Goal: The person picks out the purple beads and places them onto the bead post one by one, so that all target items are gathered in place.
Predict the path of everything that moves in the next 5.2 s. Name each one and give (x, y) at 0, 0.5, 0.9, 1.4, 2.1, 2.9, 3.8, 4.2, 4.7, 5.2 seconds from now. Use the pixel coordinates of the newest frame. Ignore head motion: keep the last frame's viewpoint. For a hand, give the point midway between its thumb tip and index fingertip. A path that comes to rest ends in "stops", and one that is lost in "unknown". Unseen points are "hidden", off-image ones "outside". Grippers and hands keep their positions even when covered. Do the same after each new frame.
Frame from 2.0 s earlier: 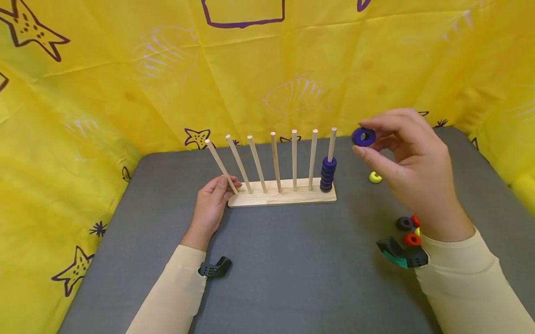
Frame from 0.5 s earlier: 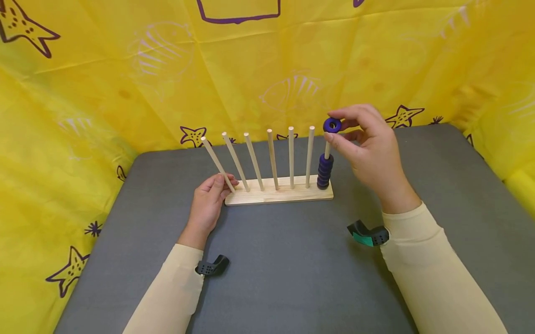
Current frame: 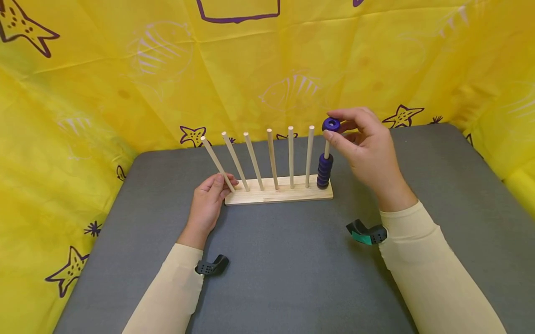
purple ring bead: (331, 125) (326, 142) (327, 152) stops
purple ring bead: (401, 220) (401, 220) (401, 220) (401, 220) (401, 220) (401, 220) (401, 220) (401, 220) (401, 220) (398, 203)
right hand: (325, 124) (325, 127) (327, 126) (330, 125) (358, 111) (388, 136) (404, 176) (399, 190) (393, 209) (393, 202)

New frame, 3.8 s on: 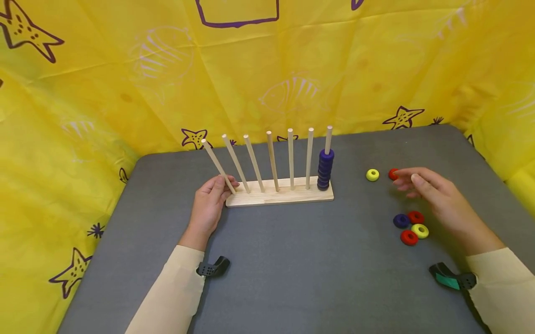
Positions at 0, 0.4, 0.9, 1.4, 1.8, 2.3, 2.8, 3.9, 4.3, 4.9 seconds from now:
purple ring bead: (401, 221) (401, 221) (401, 221) (398, 204) (402, 202) (402, 200) (402, 198) (398, 187) (392, 185) (367, 167)
right hand: (404, 177) (399, 191) (393, 210) (393, 203) (393, 204) (397, 202) (397, 200) (395, 191) (389, 191) (365, 172)

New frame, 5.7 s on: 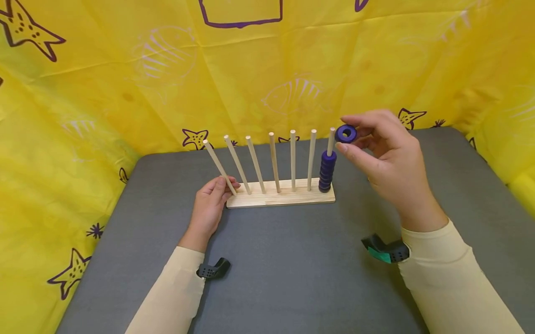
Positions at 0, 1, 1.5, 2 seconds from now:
purple ring bead: (346, 135) (336, 124) (335, 126) (333, 130)
right hand: (342, 137) (331, 125) stops

